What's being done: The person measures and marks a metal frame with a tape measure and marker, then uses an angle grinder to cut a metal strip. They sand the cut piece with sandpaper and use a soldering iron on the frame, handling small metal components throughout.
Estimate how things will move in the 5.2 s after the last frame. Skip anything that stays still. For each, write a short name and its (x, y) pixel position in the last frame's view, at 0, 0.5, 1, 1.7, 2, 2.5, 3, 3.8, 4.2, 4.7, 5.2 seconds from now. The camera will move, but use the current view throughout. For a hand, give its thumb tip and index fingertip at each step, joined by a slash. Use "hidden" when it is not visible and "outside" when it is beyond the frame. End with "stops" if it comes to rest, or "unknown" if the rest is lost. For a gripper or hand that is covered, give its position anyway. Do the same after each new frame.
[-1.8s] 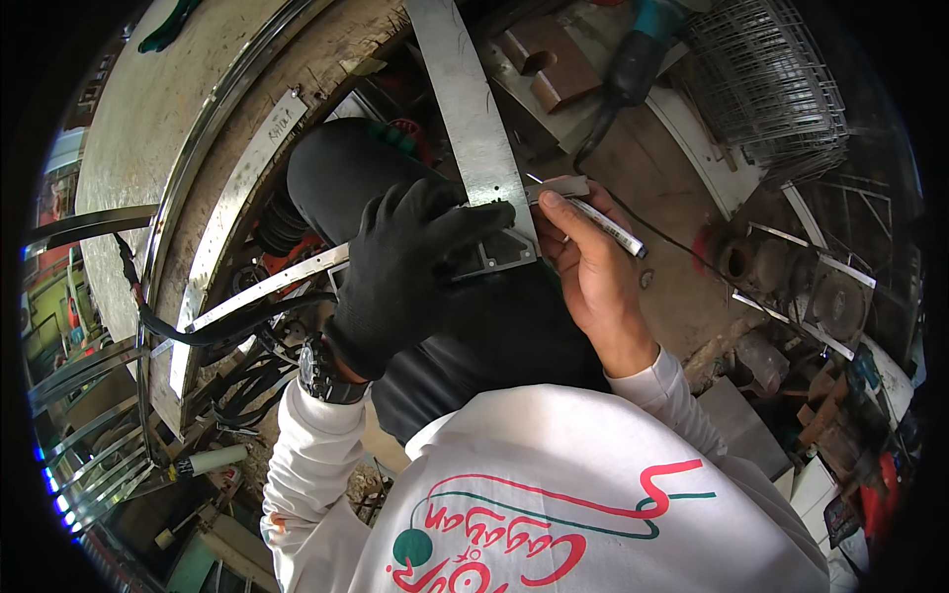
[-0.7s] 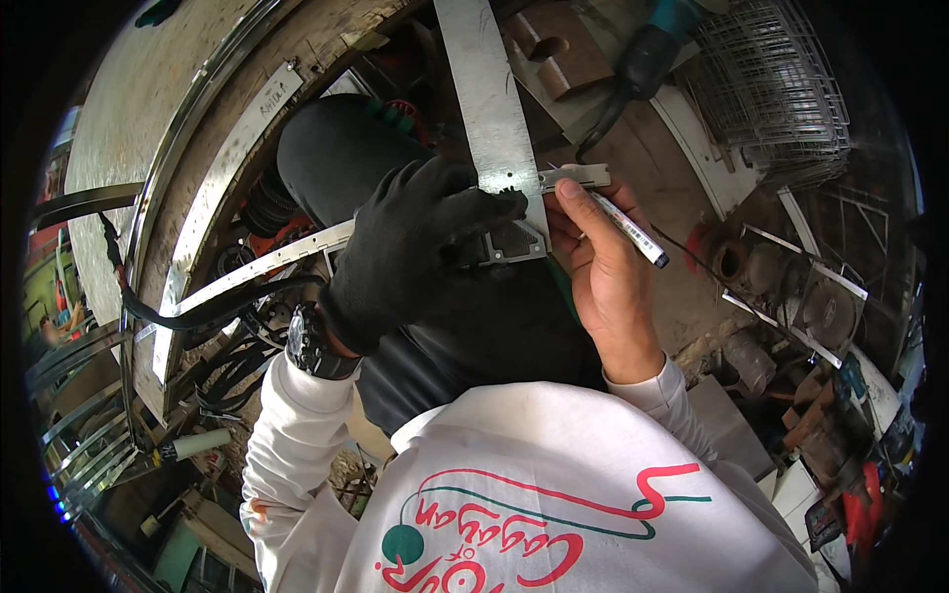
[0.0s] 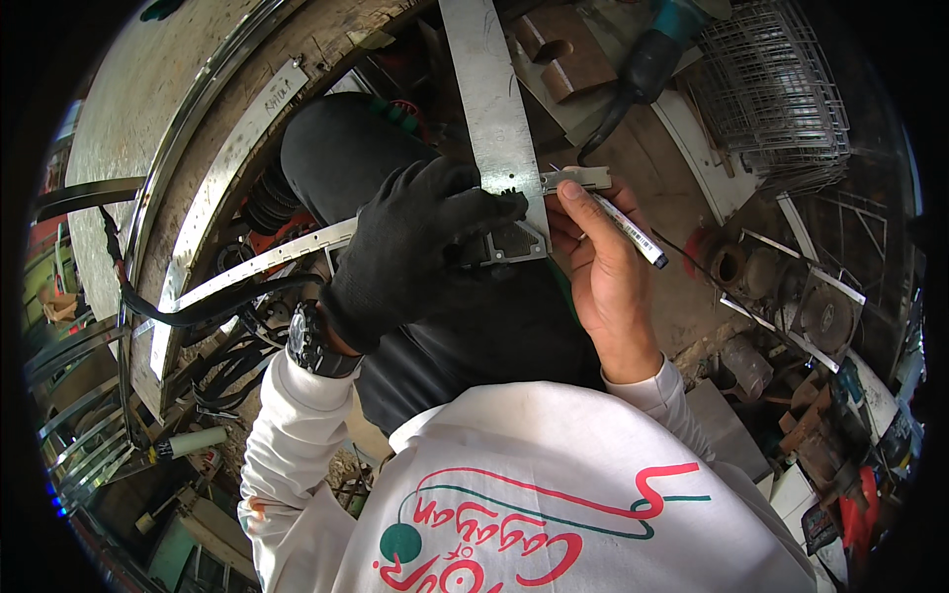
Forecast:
metal try square: (503, 142) (504, 139) (504, 142) (504, 141) (503, 142) (503, 140) (503, 140) (394, 168) (137, 205) (178, 32) (190, 20)
white and red marker: (626, 225) (641, 232) (598, 255) (607, 289) (590, 270) (587, 256) (625, 276) (609, 205) (649, 84) outside outside
long metal hinge strip: (332, 236) (336, 232) (338, 232) (339, 230) (339, 232) (338, 230) (338, 232) (283, 247) stops
left hand: (491, 270)/(509, 205) (491, 265)/(508, 206) (492, 259)/(507, 204) (494, 257)/(510, 204) (494, 259)/(508, 204) (488, 258)/(504, 203) (491, 254)/(506, 200) (425, 307)/(399, 223) (178, 337)/(144, 268) (199, 72)/(193, 49) (218, 39)/(216, 26)
right hand: (571, 185)/(570, 174) (611, 182)/(582, 167) (571, 254)/(574, 206) (580, 286)/(584, 238) (568, 267)/(568, 221) (560, 250)/(564, 206) (597, 261)/(589, 237) (594, 191)/(568, 180) (634, 52)/(624, 56) outside outside

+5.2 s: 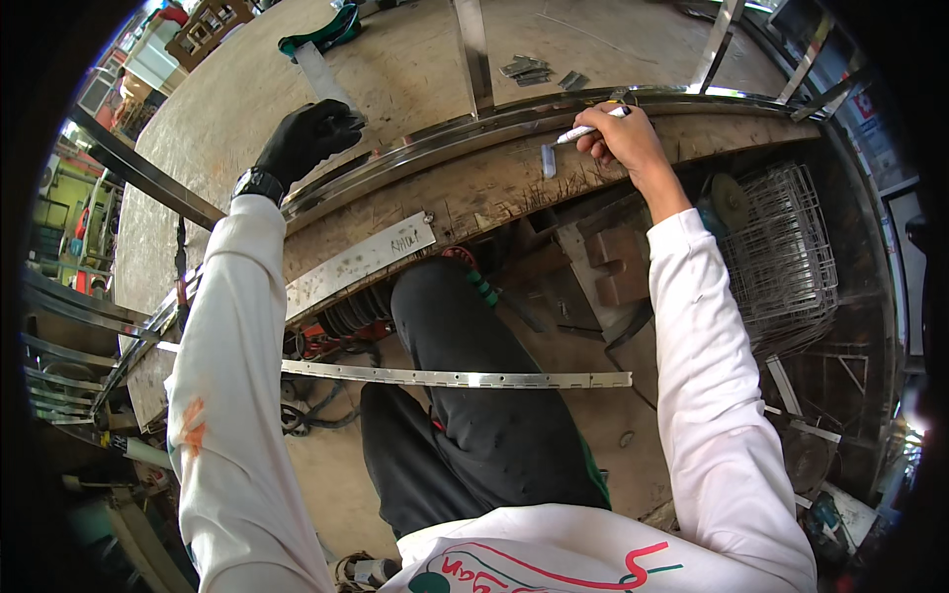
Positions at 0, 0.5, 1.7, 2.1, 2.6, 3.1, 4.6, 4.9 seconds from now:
metal try square: (328, 89) (340, 88) (347, 99) stops
white and red marker: (590, 126) (592, 144) (363, 96) (382, 125) stops
long metal hinge strip: (397, 377) (397, 377) (397, 377) (397, 377) (457, 305) (521, 266) (504, 272) (478, 303)
teal angle grinder: (718, 216) (718, 216) (718, 216) (718, 216) (701, 244) (721, 269) (722, 402) (717, 388)
translucent marker cap: (549, 160) (549, 160) (346, 125) (352, 133) (359, 143) (359, 143) (359, 143) hidden
left hand: (352, 134)/(351, 117) (384, 121)/(372, 103) (352, 134)/(352, 123) (368, 157)/(356, 134) (572, 290)/(580, 264) (622, 263)/(621, 234) (616, 259)/(599, 236) (597, 293)/(582, 277)
right hand: (579, 114)/(577, 127) (587, 131)/(585, 146) (690, 175)/(674, 173) (681, 300)/(670, 307) (677, 254)/(675, 271) (705, 285)/(687, 283) (701, 383)/(705, 372) (686, 385)/(695, 366)

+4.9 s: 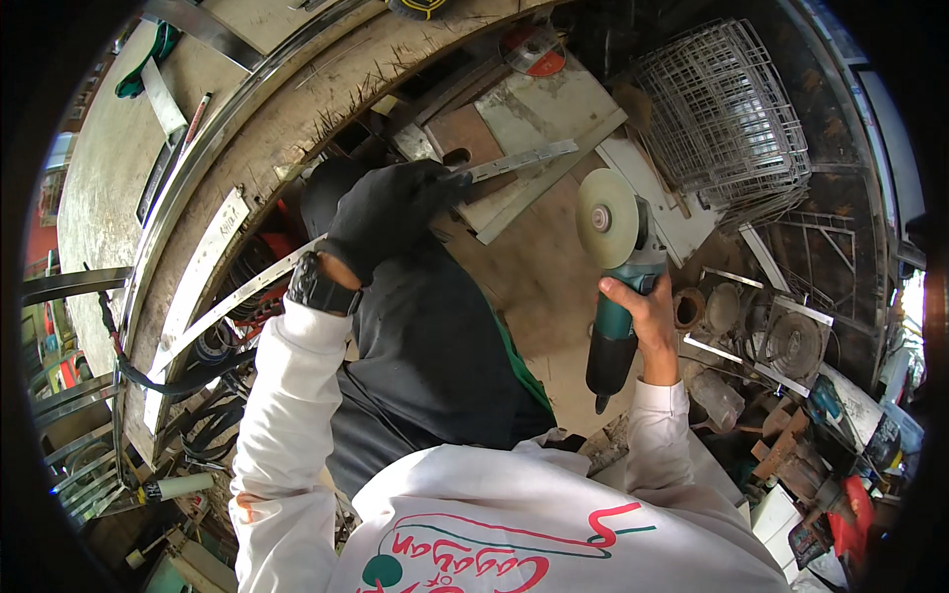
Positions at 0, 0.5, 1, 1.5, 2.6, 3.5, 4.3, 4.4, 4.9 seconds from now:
long metal hinge strip: (297, 259) (278, 276) (289, 268) (293, 264) (282, 269) (282, 268) (281, 269) (282, 269) (290, 266)
teal angle grinder: (623, 291) (602, 255) (592, 237) (583, 240) (584, 244) (582, 245) (580, 246) (577, 243) (573, 225)
left hand: (450, 195)/(437, 179) (455, 191)/(449, 192) (460, 188)/(456, 189) stops
right hand: (604, 280)/(619, 253) (589, 274)/(614, 211) (577, 264)/(605, 199) (573, 269)/(599, 207) (571, 270)/(597, 207) (569, 271)/(596, 209) (568, 269)/(596, 208) (568, 267)/(596, 207) (568, 252)/(595, 197)

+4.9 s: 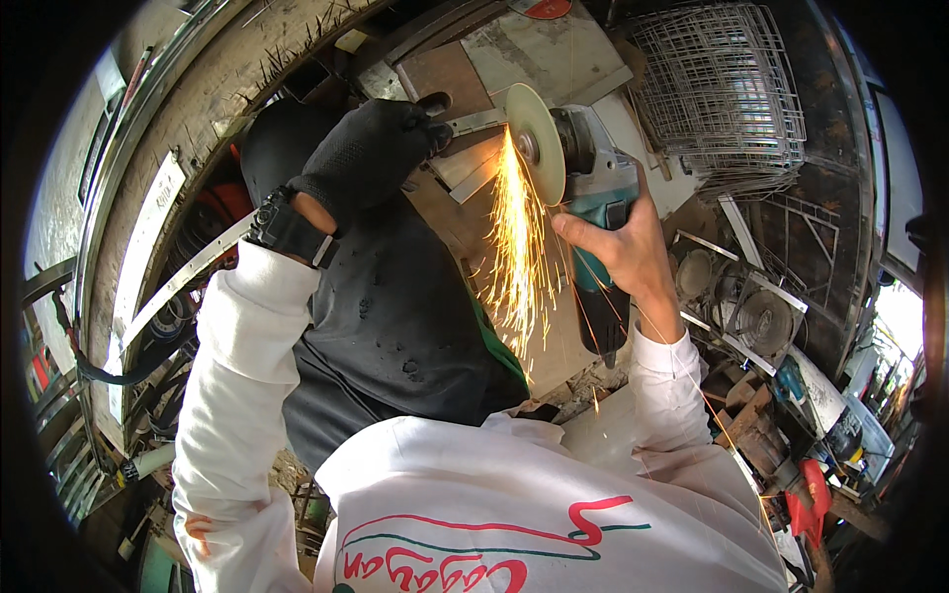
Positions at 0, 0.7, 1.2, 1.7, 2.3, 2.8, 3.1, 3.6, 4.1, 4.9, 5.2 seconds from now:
long metal hinge strip: (237, 231) (235, 233) (240, 231) (240, 230) (242, 227) (242, 229) (241, 229) (234, 235) (228, 240) (225, 242) (217, 249)
teal angle grinder: (598, 219) (593, 222) (594, 216) (593, 207) (590, 218) (585, 218) (583, 222) (587, 208) (581, 214) (575, 211) (578, 224)

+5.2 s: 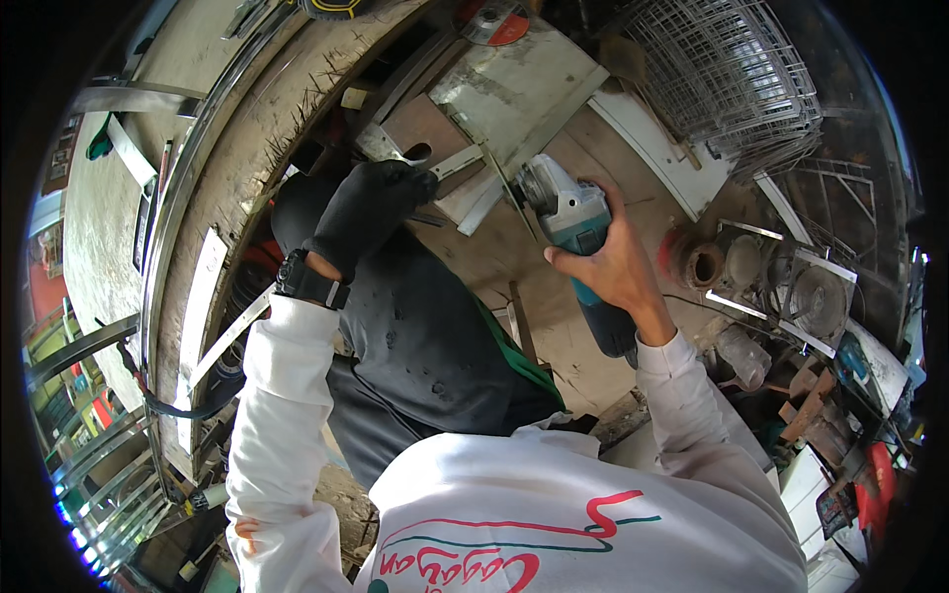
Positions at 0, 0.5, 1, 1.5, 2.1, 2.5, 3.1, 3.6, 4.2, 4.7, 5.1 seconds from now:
long metal hinge strip: (262, 302) (262, 303) (259, 304) (264, 306) (229, 334) (229, 330) (244, 312) (271, 281) (297, 265) (280, 271) (261, 297)
teal angle grinder: (583, 236) (571, 217) (562, 202) (593, 257) (566, 217) (560, 210) (560, 209) (561, 197) (570, 206) (573, 214) (576, 220)
left hand: (431, 182)/(417, 192) (431, 181)/(419, 189) (430, 176)/(419, 186) (418, 190)/(411, 175) (419, 174)/(415, 189) (419, 183)/(416, 179) (421, 181)/(423, 179) (420, 172)/(420, 173) (422, 187)/(412, 185) (415, 177)/(413, 178) (431, 170)/(421, 183)
right hand: (551, 251)/(579, 183) (549, 241)/(581, 164) (562, 221)/(588, 137) (581, 266)/(620, 193) (558, 230)/(597, 152) (559, 226)/(592, 146) (565, 227)/(592, 145) (572, 215)/(590, 131) (575, 228)/(601, 143) (562, 232)/(601, 151) (556, 231)/(586, 156)

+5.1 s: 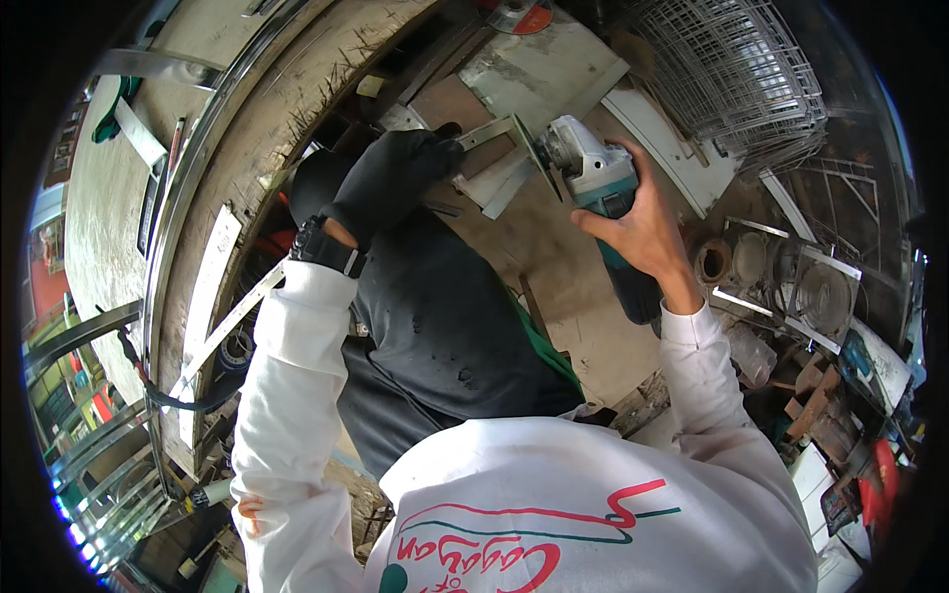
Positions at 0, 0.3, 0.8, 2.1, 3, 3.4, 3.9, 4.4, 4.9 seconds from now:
long metal hinge strip: (274, 276) (271, 278) (436, 154) (333, 228) (229, 206) (232, 199) stops
teal angle grinder: (607, 199) (601, 222) (669, 280) (578, 51) stops
small metal hinge piece: hidden hidden hidden hidden (596, 64) (598, 71) (600, 79) (617, 137) (601, 132)
left hand: (457, 150)/(444, 164) (456, 147)/(443, 164) (395, 175)/(387, 170) (318, 242)/(310, 213) (220, 232)/(215, 211) (224, 221)/(218, 208) (224, 222)/(217, 207) (224, 221)/(218, 207) (219, 227)/(211, 208)
right hand: (580, 214)/(609, 143) (578, 229)/(604, 166) (621, 228)/(599, 193) (546, 67)/(565, 79) (533, 76)/(534, 71) (520, 106)/(521, 109) (593, 91)/(595, 87) (623, 133)/(616, 131) (607, 134)/(605, 131)

